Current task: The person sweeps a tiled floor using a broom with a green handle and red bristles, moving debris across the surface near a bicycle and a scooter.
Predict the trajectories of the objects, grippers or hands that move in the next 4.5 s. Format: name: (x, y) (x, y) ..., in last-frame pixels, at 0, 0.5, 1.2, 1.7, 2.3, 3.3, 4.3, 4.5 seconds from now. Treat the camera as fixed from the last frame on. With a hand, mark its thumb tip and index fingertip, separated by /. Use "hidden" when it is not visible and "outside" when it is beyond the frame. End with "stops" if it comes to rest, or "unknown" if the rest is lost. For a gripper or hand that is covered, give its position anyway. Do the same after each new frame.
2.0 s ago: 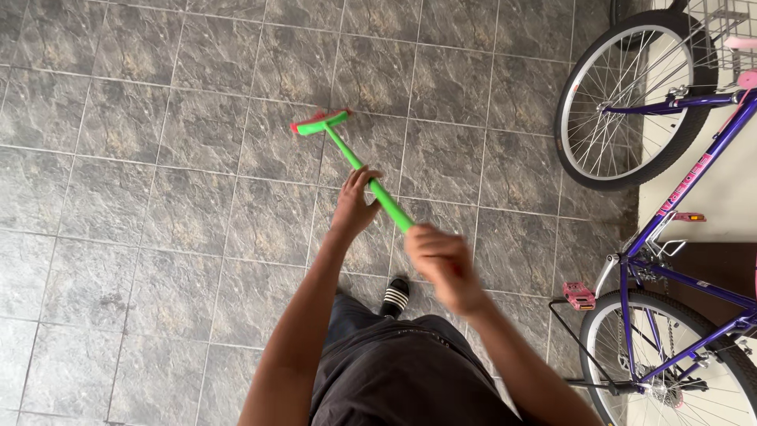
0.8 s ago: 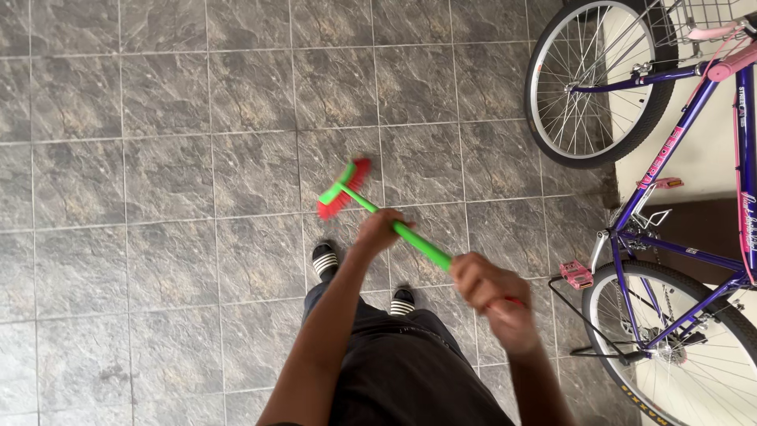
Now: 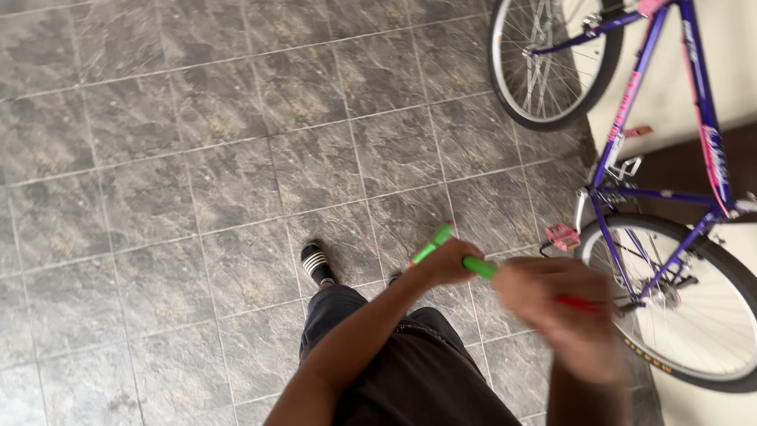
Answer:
green broom with red bristles: (475, 265) (438, 251) (406, 195) (467, 258) (347, 203) (207, 348) (69, 224) (117, 269)
left hand: (480, 272)/(481, 271) (446, 254)/(435, 253) (420, 191)/(405, 199) (475, 269)/(477, 264) (364, 190)/(351, 193) (233, 323)/(235, 328) (156, 203)/(161, 212) (181, 261)/(183, 262)
right hand: (544, 308)/(554, 327) (544, 332)/(527, 340) (542, 248)/(523, 276) (535, 261)/(521, 290) (400, 261)/(391, 273) (171, 281)/(195, 299) outside/(3, 122) (25, 142)/(53, 177)

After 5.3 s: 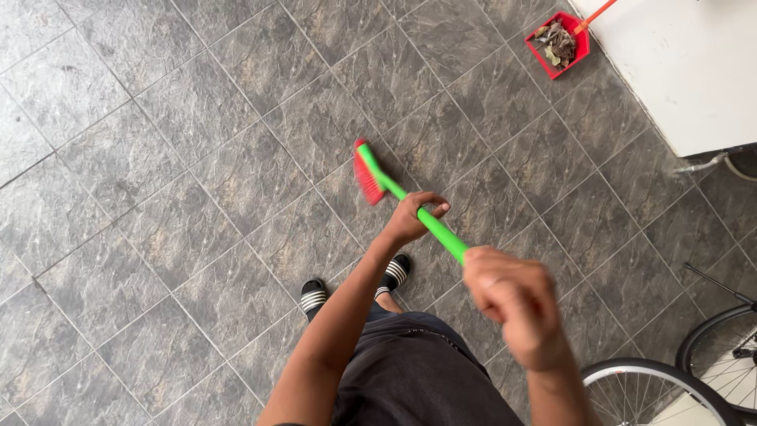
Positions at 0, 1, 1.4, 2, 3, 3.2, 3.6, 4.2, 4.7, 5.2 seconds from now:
green broom with red bristles: (428, 220) (445, 244) (504, 221) (337, 202) (332, 159) (343, 170) (272, 199) (342, 197) (434, 176) (309, 156)
left hand: (448, 207)/(443, 206) (448, 244)/(441, 242) (511, 216)/(505, 217) (355, 219)/(350, 210) (381, 172)/(380, 170) (391, 188)/(384, 187) (300, 210)/(298, 209) (370, 203)/(366, 202) (452, 186)/(445, 185) (327, 174)/(319, 171)
right hand: (494, 281)/(504, 314) (596, 232)/(592, 268) (579, 314)/(588, 321) (513, 164)/(493, 205) (298, 203)/(306, 226) (348, 274)/(360, 300) (388, 154)/(374, 183) (436, 189)/(447, 221) (471, 283)/(497, 283) (434, 93)/(425, 131)

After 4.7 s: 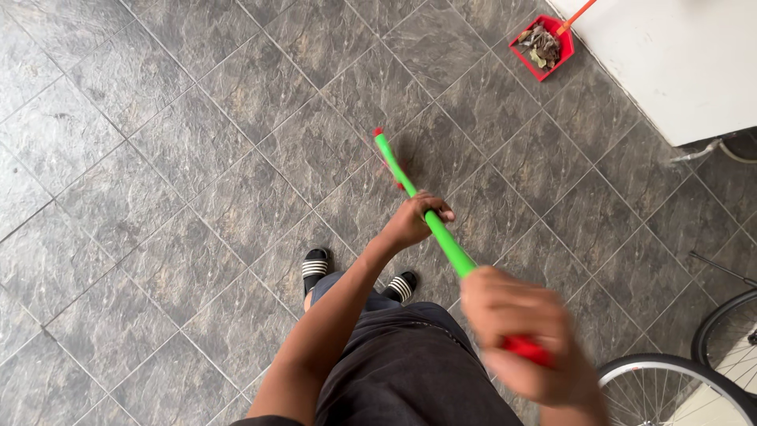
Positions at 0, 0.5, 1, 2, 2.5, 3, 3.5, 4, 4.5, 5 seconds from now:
green broom with red bristles: (435, 222) (309, 211) (206, 178) (148, 108) (197, 118) (287, 35) (241, 71) (301, 68) (357, 6) (208, 28)
left hand: (453, 218)/(447, 217) (328, 217)/(320, 214) (243, 178)/(243, 179) (217, 132)/(218, 124) (238, 124)/(237, 126) (334, 60)/(339, 66) (272, 91)/(271, 96) (335, 93)/(333, 98) (394, 41)/(390, 57) (248, 56)/(247, 66)
right hand: (485, 362)/(511, 355) (429, 159)/(424, 192) (236, 139)/(248, 169) outside/(139, 20) (198, 44)/(222, 72) outside/(263, 19) outside outside/(349, 6) outside outside

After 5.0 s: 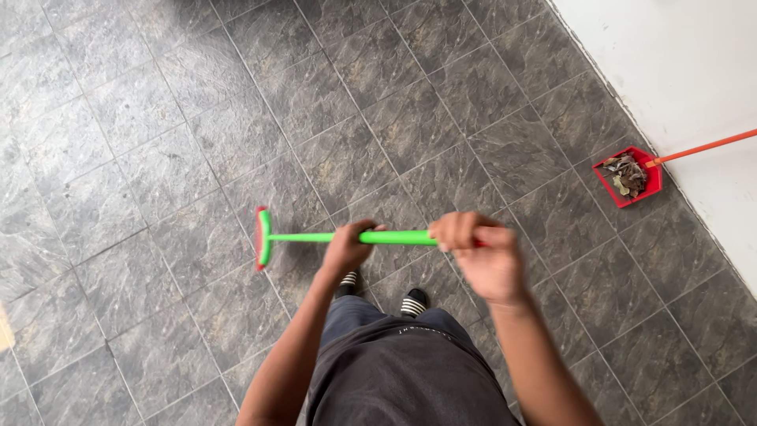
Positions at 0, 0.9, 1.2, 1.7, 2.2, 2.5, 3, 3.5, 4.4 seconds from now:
green broom with red bristles: (371, 237) (407, 214) (412, 222) (329, 245) (451, 252) (497, 260) (427, 221) (292, 173) (374, 121)
left hand: (384, 230)/(378, 231) (443, 231)/(440, 230) (451, 237)/(428, 241) (346, 246)/(339, 248) (465, 253)/(459, 252) (510, 262)/(504, 265) (438, 223)/(430, 223) (304, 187)/(303, 186) (410, 152)/(402, 160)
right hand: (484, 226)/(479, 256) (399, 240)/(417, 267) (438, 289)/(459, 312) (413, 213)/(407, 243) (550, 271)/(555, 312) (522, 318)/(532, 339) (589, 234)/(557, 262) (348, 154)/(348, 177) (380, 120)/(390, 148)

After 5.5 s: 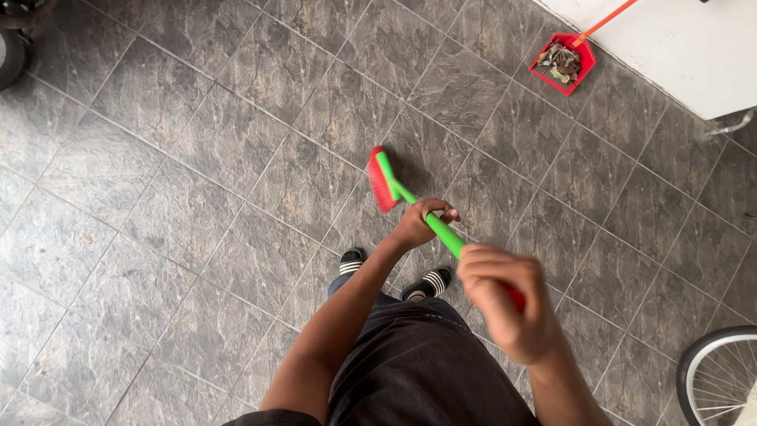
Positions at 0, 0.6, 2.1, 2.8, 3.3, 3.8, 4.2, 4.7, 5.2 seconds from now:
green broom with red bristles: (435, 224) (362, 223) (375, 234) (405, 263) (434, 299) (336, 335) (348, 336) (351, 303) (252, 259)
left hand: (457, 216)/(455, 219) (379, 222)/(378, 223) (390, 232)/(388, 229) (421, 255)/(417, 254) (445, 273)/(447, 273) (341, 314)/(341, 307) (357, 317)/(361, 308) (386, 279)/(385, 277) (280, 260)/(286, 250)
right hand: (476, 278)/(479, 300) (497, 197)/(486, 227) (531, 251)/(515, 269) (501, 302)/(509, 334) outside (440, 358)/(428, 383) (427, 380)/(431, 417) outside (354, 276)/(335, 302)

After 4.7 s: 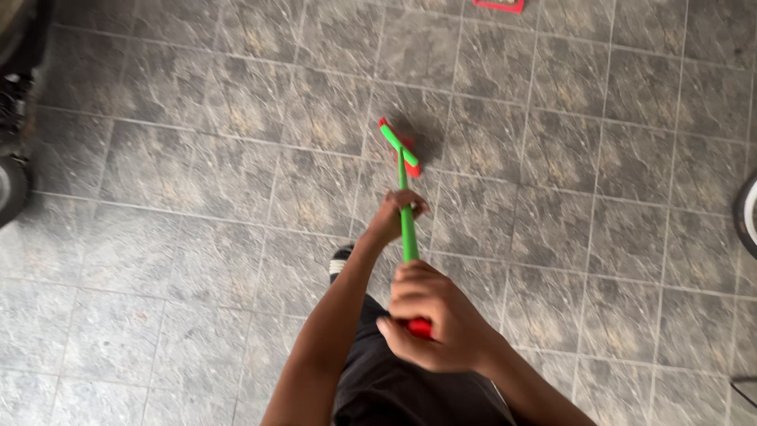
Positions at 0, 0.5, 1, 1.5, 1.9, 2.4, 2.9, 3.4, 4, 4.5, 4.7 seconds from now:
green broom with red bristles: (407, 218) (304, 222) (287, 217) (328, 167) (302, 195) (329, 200) (406, 109) (363, 121) (285, 79) outside outside
left hand: (426, 206)/(425, 205) (325, 231)/(327, 221) (314, 225)/(312, 220) (371, 174)/(372, 173) (335, 217)/(339, 213) (353, 214)/(357, 205) (429, 133)/(431, 131) (367, 150)/(371, 144) (301, 105)/(304, 104) (371, 44)/(374, 47) (377, 27)/(380, 31)
right hand: (384, 327)/(411, 331) (404, 164)/(397, 195) (344, 185)/(354, 217) (278, 251)/(309, 261) (411, 148)/(398, 186) (409, 170)/(409, 202) (396, 147)/(413, 153) (483, 44)/(482, 78) (335, 17)/(348, 42) outside outside

